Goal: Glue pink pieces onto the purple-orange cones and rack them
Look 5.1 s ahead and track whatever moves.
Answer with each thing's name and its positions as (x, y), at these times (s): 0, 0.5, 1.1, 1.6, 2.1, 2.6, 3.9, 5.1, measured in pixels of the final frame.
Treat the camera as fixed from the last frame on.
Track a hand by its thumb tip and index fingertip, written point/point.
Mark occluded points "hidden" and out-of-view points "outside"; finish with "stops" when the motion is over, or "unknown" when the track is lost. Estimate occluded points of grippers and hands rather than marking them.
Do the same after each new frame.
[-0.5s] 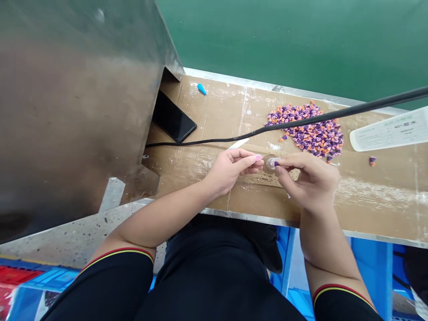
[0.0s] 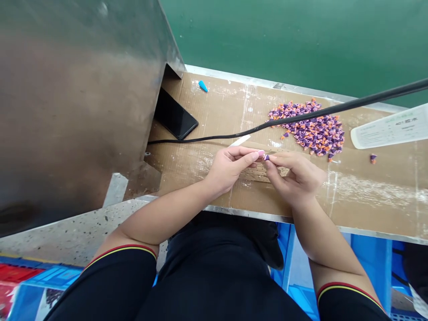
purple-orange cone: (267, 158) (266, 157) (266, 159) (268, 159) (269, 158) (314, 166) hidden hidden
small pink piece: (261, 153) (262, 154) (264, 156) (266, 156) (267, 155) (309, 161) hidden hidden
left hand: (266, 154)/(263, 154) (266, 156)/(263, 155) (265, 161)/(268, 160) (268, 165)/(271, 158) (268, 166)/(269, 157) (265, 180)/(272, 156) (270, 178)/(283, 174) (262, 174)/(283, 176)
right hand: (267, 159)/(267, 163) (265, 159)/(266, 163) (267, 160)/(266, 168) (267, 159)/(266, 164) (269, 158)/(268, 165) (306, 168)/(309, 172) unknown

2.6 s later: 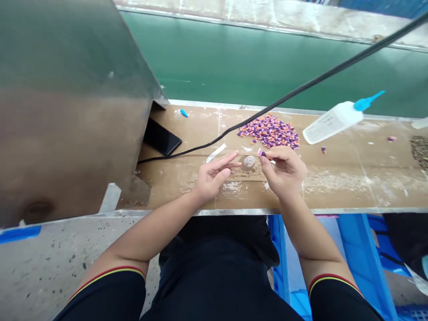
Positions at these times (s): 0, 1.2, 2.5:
left hand: (233, 171)/(237, 154) (240, 172)/(248, 166) (235, 171)/(247, 167)

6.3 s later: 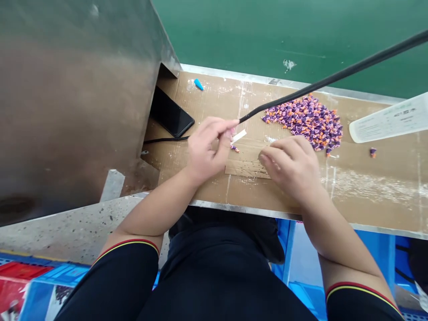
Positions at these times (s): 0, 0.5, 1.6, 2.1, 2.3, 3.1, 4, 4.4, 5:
purple-orange cone: (235, 149) hidden (268, 206) (296, 185) (284, 178) (283, 183) (284, 203) (271, 210) (283, 165)
small pink piece: (233, 130) (220, 127) (230, 135) (232, 134) (231, 133) (232, 135) hidden hidden (254, 155)
left hand: (229, 135)/(242, 127) (213, 132)/(227, 119) (228, 135)/(239, 130) (227, 135)/(238, 129) (226, 134)/(236, 128) (234, 138)/(238, 129) (247, 157)/(256, 163) (248, 163)/(258, 169) (253, 155)/(258, 154)
right hand: (263, 152)/(261, 155) (235, 151)/(235, 155) (274, 204)/(273, 208) (295, 186)/(297, 186) (287, 180)/(285, 180) (287, 185)/(283, 183) (288, 198)/(286, 200) (276, 208)/(274, 209) (290, 139)/(297, 133)

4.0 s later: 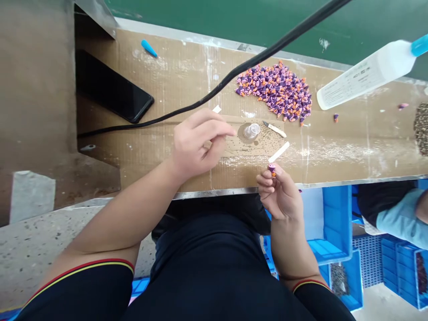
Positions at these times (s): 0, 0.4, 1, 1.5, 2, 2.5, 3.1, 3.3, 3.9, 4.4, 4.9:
purple-orange cone: (272, 170) (262, 177) (265, 129) (267, 107) (254, 121) (278, 104) (230, 116) (237, 112) (237, 110) (235, 109) (232, 109)
small pink piece: hidden hidden (232, 128) (233, 122) (228, 119) (227, 118) (227, 117) (231, 116) stops
left hand: (224, 130)/(235, 135) (227, 138)/(239, 142) (231, 127)/(237, 127) (237, 125)/(239, 119) (229, 119)/(239, 112) (234, 119)/(236, 115) (233, 111)/(232, 117) (236, 116)/(234, 114) (236, 110)/(234, 114) stops
right hand: (273, 167)/(270, 171) (264, 178)/(261, 181) (268, 103)/(275, 95) (266, 117)/(264, 114) (260, 126)/(254, 129) (270, 114)/(265, 112) (239, 128)/(235, 124) (242, 127)/(240, 122) (242, 124)/(237, 118) (237, 124)/(234, 119) (236, 123)/(234, 122)

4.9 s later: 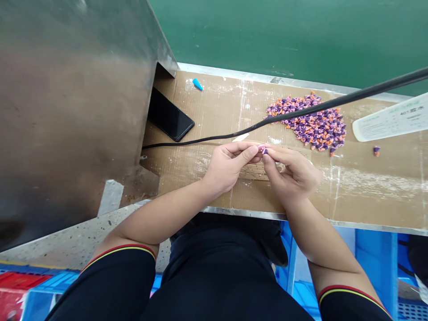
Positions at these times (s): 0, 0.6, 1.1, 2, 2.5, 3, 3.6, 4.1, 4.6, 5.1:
purple-orange cone: (265, 152) (266, 152) (268, 151) (291, 156) (298, 201) (294, 209) (292, 203) (303, 208) (304, 227) (296, 224)
small pink piece: (261, 149) (263, 150) (265, 149) (288, 153) (295, 200) (290, 207) (288, 202) (297, 205) (299, 223) (292, 222)
left hand: (265, 148)/(263, 148) (269, 152)/(267, 151) (271, 158)/(272, 151) (268, 162)/(271, 147) (267, 171)/(276, 171) (269, 182)/(277, 184) (268, 180)/(277, 181) (275, 184)/(280, 186) (296, 228)/(304, 227) (291, 226)/(294, 227)
right hand: (265, 154)/(263, 155) (264, 154)/(264, 156) (266, 155)/(265, 155) (290, 159)/(288, 158) (300, 205)/(294, 204) (294, 208)/(290, 211) (299, 206)/(286, 200) (295, 206)/(293, 206) (301, 229)/(297, 224) (299, 226)/(288, 218)

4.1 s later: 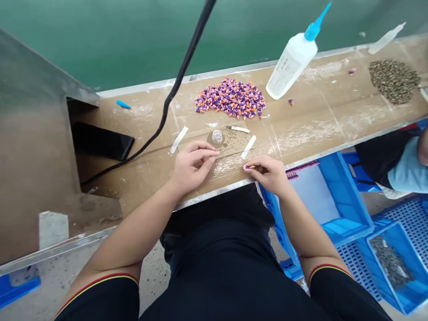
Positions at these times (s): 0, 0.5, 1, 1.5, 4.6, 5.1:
purple-orange cone: (250, 167) (239, 175) (234, 177) (241, 177) hidden hidden
small pink piece: (245, 167) (234, 174) (231, 177) (237, 177) hidden hidden
purple-orange cone: hidden hidden hidden hidden (219, 119) (214, 136)
left hand: (214, 157)/(220, 156) (235, 180)/(238, 176) (232, 181)/(233, 180) (237, 180)/(239, 178) unknown
right hand: (244, 168)/(244, 169) (238, 178)/(232, 176) (236, 177)/(228, 176) (244, 176)/(239, 176) (221, 121)/(217, 123) (217, 135)/(213, 142)

